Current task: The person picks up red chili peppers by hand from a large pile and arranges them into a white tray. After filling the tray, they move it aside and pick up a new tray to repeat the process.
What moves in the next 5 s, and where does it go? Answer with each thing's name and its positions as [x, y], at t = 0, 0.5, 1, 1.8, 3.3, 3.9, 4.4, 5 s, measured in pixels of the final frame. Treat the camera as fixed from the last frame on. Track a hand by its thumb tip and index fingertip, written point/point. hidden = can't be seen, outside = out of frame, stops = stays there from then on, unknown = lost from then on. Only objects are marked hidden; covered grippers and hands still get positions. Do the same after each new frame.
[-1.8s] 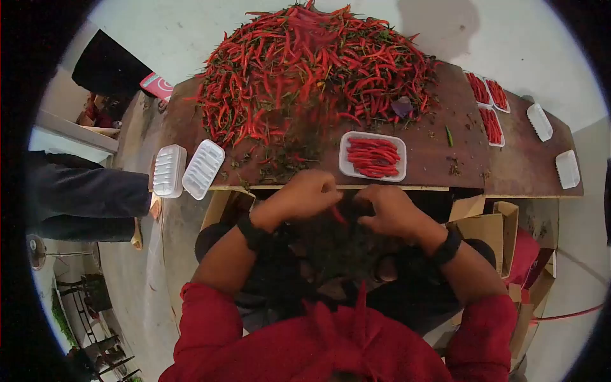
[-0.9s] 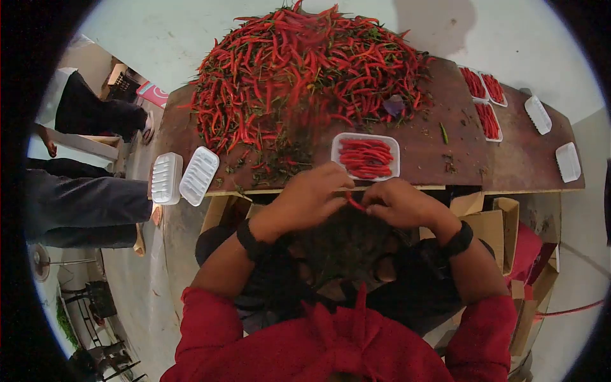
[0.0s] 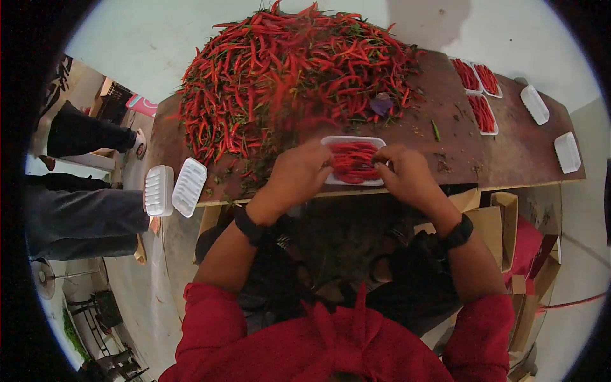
red chili pepper: hidden hidden hidden hidden [319, 216] [330, 201] [344, 204] [357, 176]
left hand: [328, 169]/[328, 161] [334, 172]/[333, 163] [336, 171]/[335, 161] [263, 165]/[261, 154] [319, 206]/[326, 191] [317, 208]/[321, 201] [338, 212]/[339, 198] [353, 182]/[353, 171]
right hand: [381, 166]/[378, 158] [376, 170]/[374, 162] [366, 177]/[361, 167] unknown

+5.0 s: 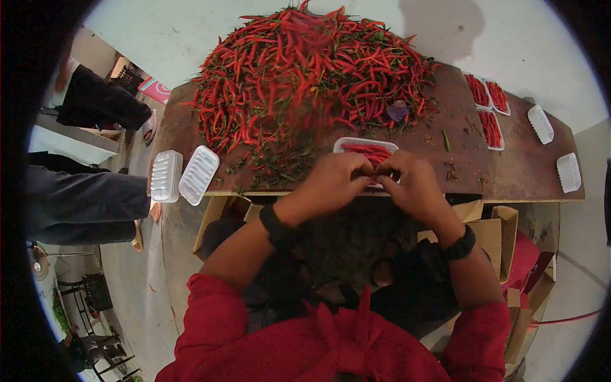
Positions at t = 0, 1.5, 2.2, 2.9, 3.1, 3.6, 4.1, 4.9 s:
left hand: [370, 182]/[370, 172] [356, 171]/[360, 162] [351, 162]/[350, 158] [288, 161]/[287, 152] [299, 168]/[299, 160] [344, 173]/[347, 163] [346, 169]/[347, 166] [280, 186]/[285, 173]
right hand: [384, 179]/[382, 172] [385, 168]/[387, 163] [384, 167]/[386, 162] [384, 168]/[383, 159] [383, 167]/[383, 161] [382, 166]/[383, 161] [378, 167]/[376, 161] [379, 172]/[380, 165]

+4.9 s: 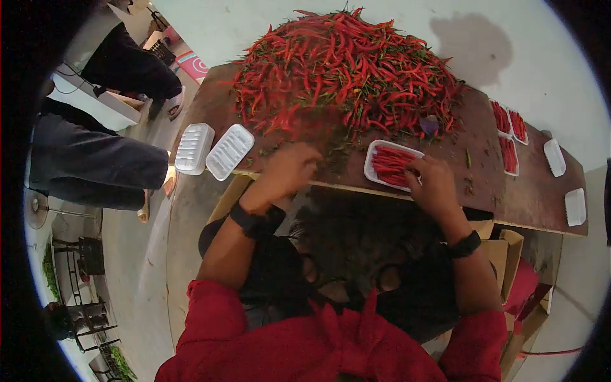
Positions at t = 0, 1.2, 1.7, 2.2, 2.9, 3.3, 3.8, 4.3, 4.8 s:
red chili pepper: hidden hidden hidden hidden [343, 211] [369, 195] [375, 197] [375, 211] [396, 190]
left hand: [314, 174]/[321, 163] [333, 189]/[336, 183] [326, 154]/[329, 142] [332, 185]/[336, 176] [352, 189]/[353, 190] [361, 180]/[362, 179] [362, 196]/[363, 185] [342, 199]/[342, 193] [344, 255]/[347, 252]
right hand: [409, 175]/[411, 169] [411, 179]/[414, 175] [413, 182]/[415, 177] [406, 184]/[408, 180] [399, 187]/[399, 182] [378, 202]/[375, 200] [385, 204]/[385, 199] [386, 216]/[389, 212] [406, 195]/[408, 191]

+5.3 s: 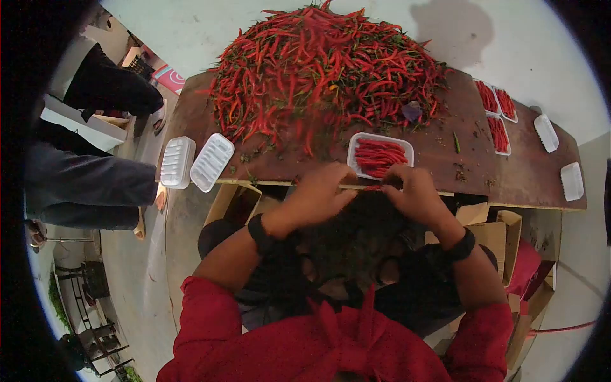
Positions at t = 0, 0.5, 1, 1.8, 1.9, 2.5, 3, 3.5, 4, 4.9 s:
red chili pepper: [375, 188] [377, 166] [380, 165] hidden hidden hidden hidden hidden hidden hidden
left hand: [353, 190]/[351, 182] [360, 167]/[360, 159] [362, 157]/[361, 149] [358, 158]/[360, 151] [358, 157]/[361, 151] [357, 158]/[359, 153] [320, 138]/[312, 132] [307, 132]/[305, 129] [316, 112]/[313, 112] [337, 207]/[334, 203]
right hand: [387, 186]/[389, 179] [396, 172]/[397, 165] [397, 185]/[398, 175] [391, 180]/[386, 158] [391, 180]/[386, 157] [386, 182]/[384, 156] [391, 176]/[392, 153] [391, 180]/[393, 161] [392, 179]/[392, 161] [368, 188]/[365, 168]

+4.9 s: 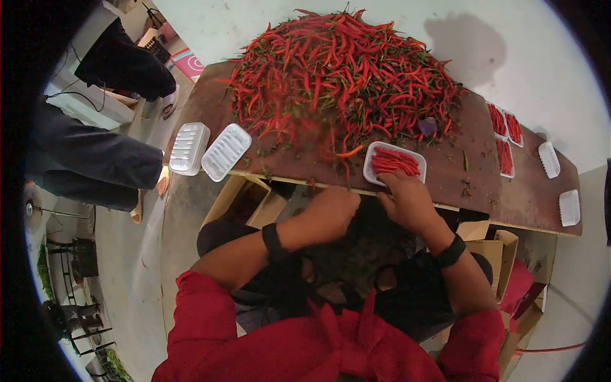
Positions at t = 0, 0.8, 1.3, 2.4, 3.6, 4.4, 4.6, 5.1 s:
orange-red chili pepper: [350, 153] [356, 152] [341, 161] [334, 176] hidden hidden hidden hidden
red chili pepper: hidden hidden hidden hidden hidden [357, 191] [359, 193] [378, 196]
left hand: [351, 211]/[348, 206] [351, 157]/[347, 150] [334, 169]/[331, 161] [327, 184]/[321, 176] [313, 175]/[319, 164] [343, 188]/[347, 181] [347, 196]/[349, 188] [371, 202]/[370, 191]
right hand: [382, 196]/[382, 176] [389, 186]/[386, 171] [361, 169]/[361, 162] [343, 170]/[342, 162] [330, 223]/[335, 220] [372, 192]/[372, 188] [378, 194]/[378, 187] [386, 201]/[386, 194]

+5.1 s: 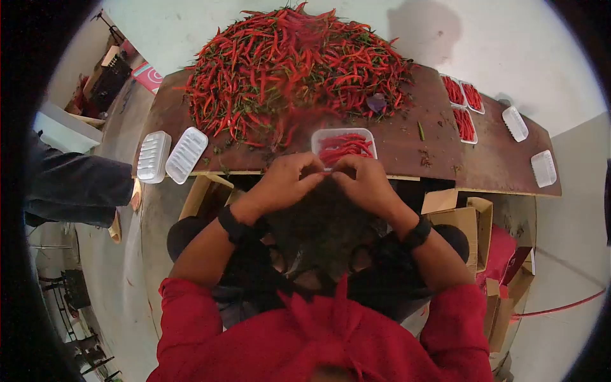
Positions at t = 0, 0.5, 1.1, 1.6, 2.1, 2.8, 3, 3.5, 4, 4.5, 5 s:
red chili pepper: [327, 172] [332, 182] [346, 166] [350, 141] [352, 145] hidden hidden hidden hidden hidden hidden
left hand: [320, 178]/[319, 169] [325, 184]/[325, 179] [340, 169]/[339, 163] [338, 138]/[337, 132] [333, 156]/[333, 148] [337, 142]/[340, 129] [335, 139]/[339, 129] [335, 144]/[342, 134] [335, 147]/[344, 136] [348, 166]/[348, 150] [349, 166]/[349, 151]
right hand: [336, 176]/[336, 170] [343, 192]/[342, 189] [351, 174]/[352, 164] [365, 145]/[364, 140] [368, 143]/[370, 138] [366, 144]/[368, 138] [363, 143]/[365, 137] [365, 147]/[367, 141] [363, 148]/[363, 141] [365, 161]/[363, 151] [368, 158]/[366, 149]

